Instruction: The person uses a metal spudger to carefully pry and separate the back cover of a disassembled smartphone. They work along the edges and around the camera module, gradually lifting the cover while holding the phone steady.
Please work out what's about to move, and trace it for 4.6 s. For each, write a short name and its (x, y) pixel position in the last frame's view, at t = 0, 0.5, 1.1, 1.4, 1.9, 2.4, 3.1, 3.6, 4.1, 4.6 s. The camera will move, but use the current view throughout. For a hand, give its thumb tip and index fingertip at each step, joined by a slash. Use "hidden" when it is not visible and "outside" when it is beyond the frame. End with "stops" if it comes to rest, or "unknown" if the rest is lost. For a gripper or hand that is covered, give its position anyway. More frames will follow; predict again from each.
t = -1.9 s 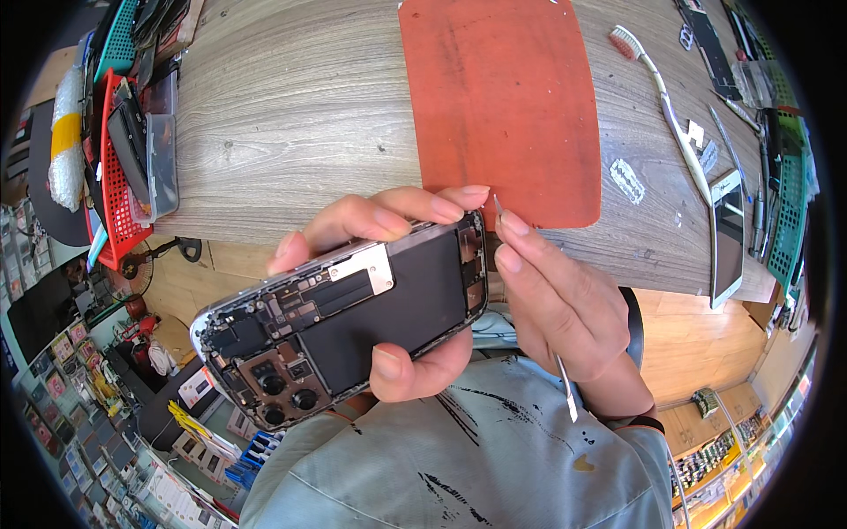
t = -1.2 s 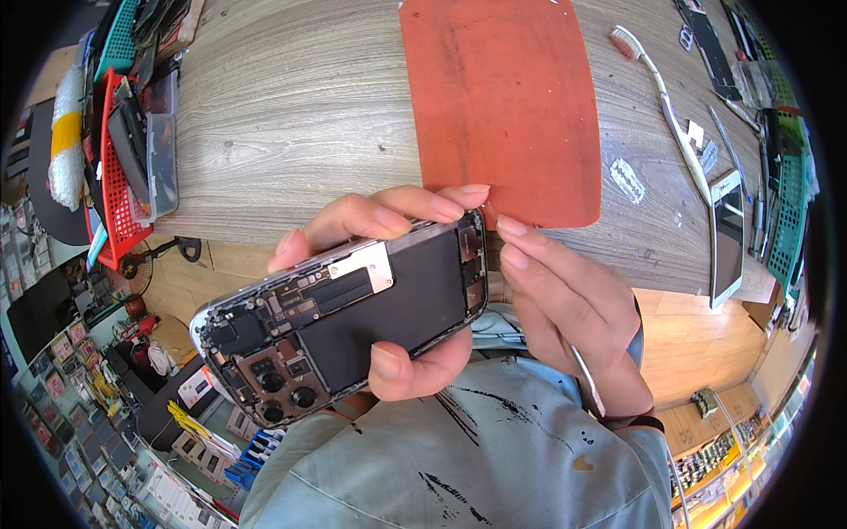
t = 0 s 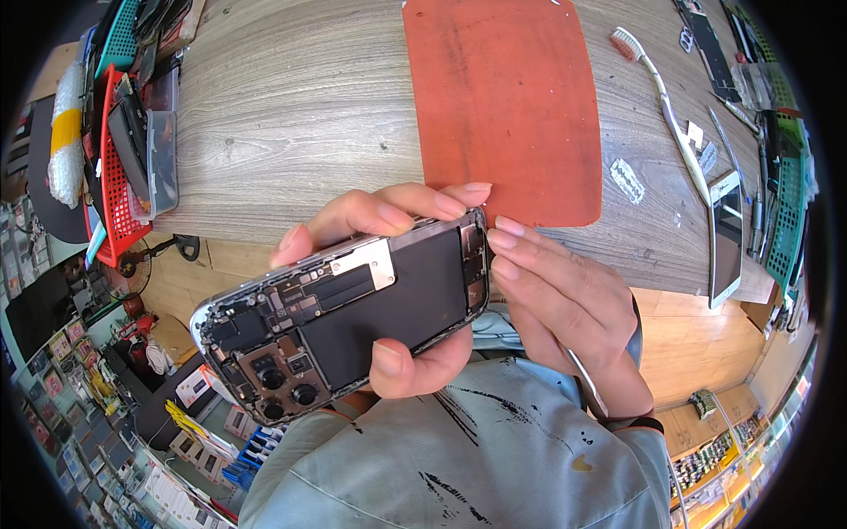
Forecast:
metal spudger: (552, 321) (535, 314) (551, 323) (544, 326) (522, 317) (526, 312) (528, 324) (514, 332) (511, 328) (528, 332)
left hand: (348, 393)/(241, 235) (348, 387)/(242, 234) (354, 389)/(239, 251) (359, 387)/(240, 250) (365, 391)/(241, 247) (360, 391)/(240, 251) (367, 386)/(243, 252) (368, 397)/(247, 250) (365, 388)/(246, 244) (374, 385)/(241, 244)
right hand: (501, 271)/(493, 255) (504, 290)/(493, 254) (507, 276)/(492, 253) (505, 282)/(492, 254) (507, 280)/(488, 261) (500, 288)/(491, 258) (504, 268)/(491, 254) (490, 273)/(490, 239) (492, 273)/(479, 233) (491, 273)/(488, 237)

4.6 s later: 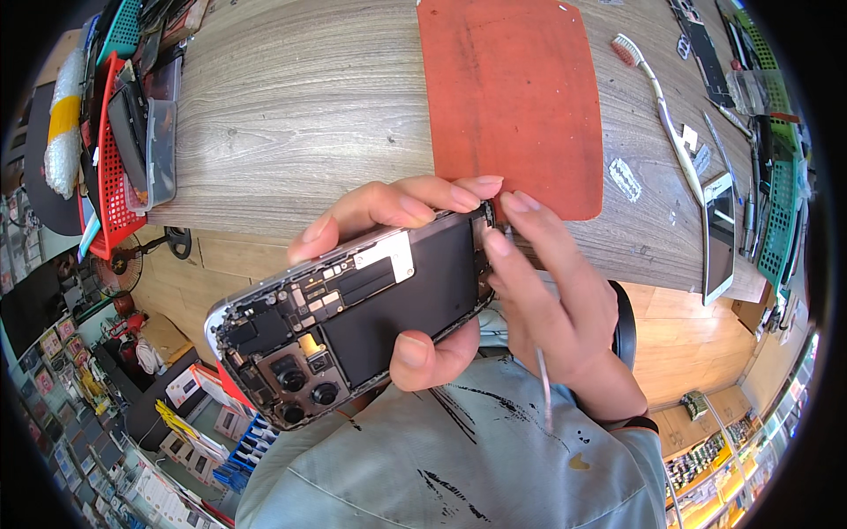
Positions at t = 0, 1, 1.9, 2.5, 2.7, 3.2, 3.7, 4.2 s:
metal spudger: (532, 324) (572, 305) (552, 310) (543, 305) (556, 305) (575, 315) (556, 316) (547, 314)
left hand: (385, 375)/(248, 230) (445, 356)/(274, 215) (434, 370)/(272, 216) (427, 345)/(285, 188) (421, 352)/(276, 209) (412, 357)/(282, 206) (409, 351)/(264, 205) (414, 351)/(274, 201)
right hand: (495, 266)/(494, 230) (521, 275)/(506, 239) (517, 266)/(503, 225) (514, 259)/(506, 214) (528, 237)/(522, 196) (540, 261)/(539, 237) (501, 262)/(514, 228) (503, 261)/(509, 231)

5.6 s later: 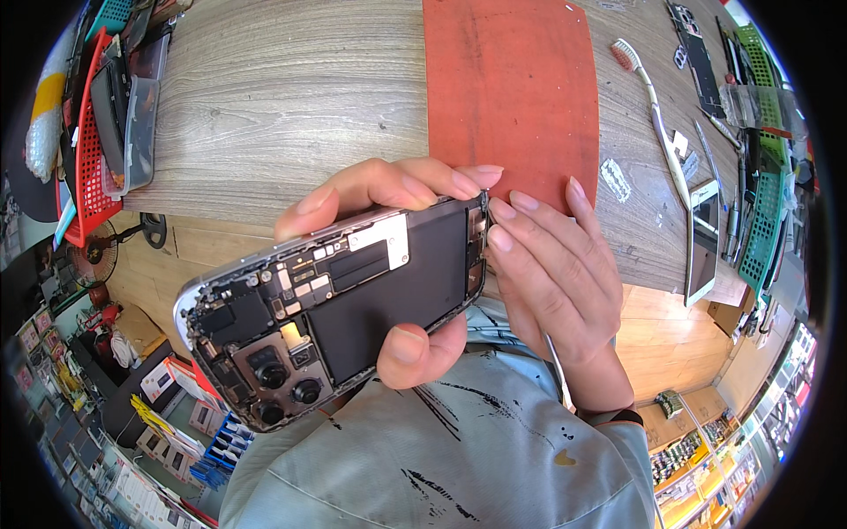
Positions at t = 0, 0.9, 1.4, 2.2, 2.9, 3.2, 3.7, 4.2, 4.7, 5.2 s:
opened smartphone: (344, 300) (344, 301) (344, 301) (345, 309) (332, 279) (351, 244) (409, 278) (454, 307) (474, 304) (450, 284)
metal spudger: (536, 309) (531, 301) (545, 313) (535, 315) (577, 297) (633, 323) (642, 358) (633, 369) (592, 358) (557, 333)
left hand: (402, 350)/(302, 174) (418, 345)/(275, 174) (406, 349)/(266, 177) (414, 349)/(292, 175) (365, 341)/(288, 139) (311, 281)/(371, 116) (407, 321)/(483, 176) (479, 370)/(543, 247) (492, 341)/(533, 255) (465, 306)/(497, 253)
right hand: (503, 255)/(492, 224) (502, 267)/(492, 221) (506, 249)/(503, 220) (505, 252)/(499, 226) (520, 254)/(542, 223) (589, 278)/(604, 238) (607, 306)/(628, 272) (608, 337)/(617, 285) (553, 301)/(572, 284) (513, 276)/(519, 258)

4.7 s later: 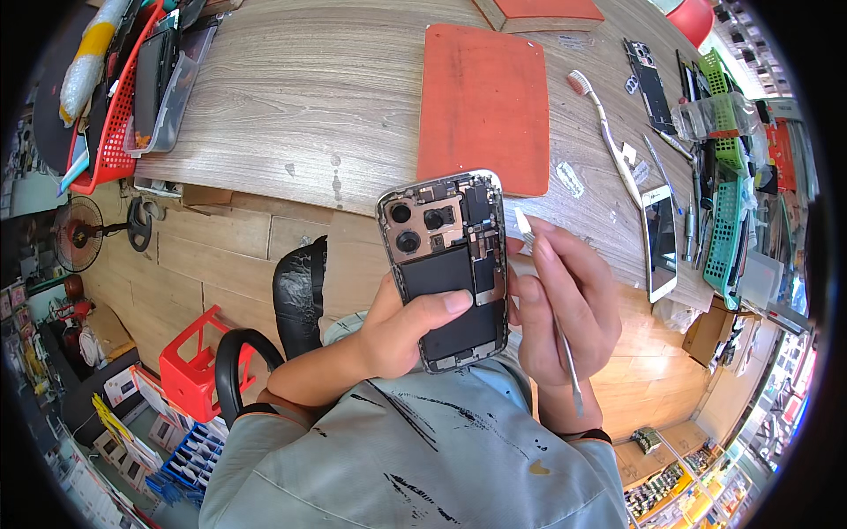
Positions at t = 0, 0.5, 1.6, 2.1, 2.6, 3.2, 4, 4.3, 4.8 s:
opened smartphone: (447, 268) (426, 260) (420, 255) stops
metal spudger: (556, 313) (522, 294) (512, 289) (504, 289) (498, 289) (490, 286) (485, 284) (486, 283) (496, 269)
left hand: (463, 294)/(497, 233) (440, 276)/(467, 237) (432, 271)/(463, 246) (431, 281)/(457, 236) (430, 281)/(457, 242) (431, 281)/(457, 242) (427, 286)/(455, 243) (426, 288)/(452, 239) (431, 279)/(457, 241)
right hand: (517, 271)/(528, 236) (481, 251)/(484, 223) (476, 249)/(474, 217) (477, 244)/(470, 211) (476, 243)/(466, 208) (469, 239)/(462, 207) (465, 236)/(460, 204) (463, 235)/(462, 203) (476, 223)/(469, 190)

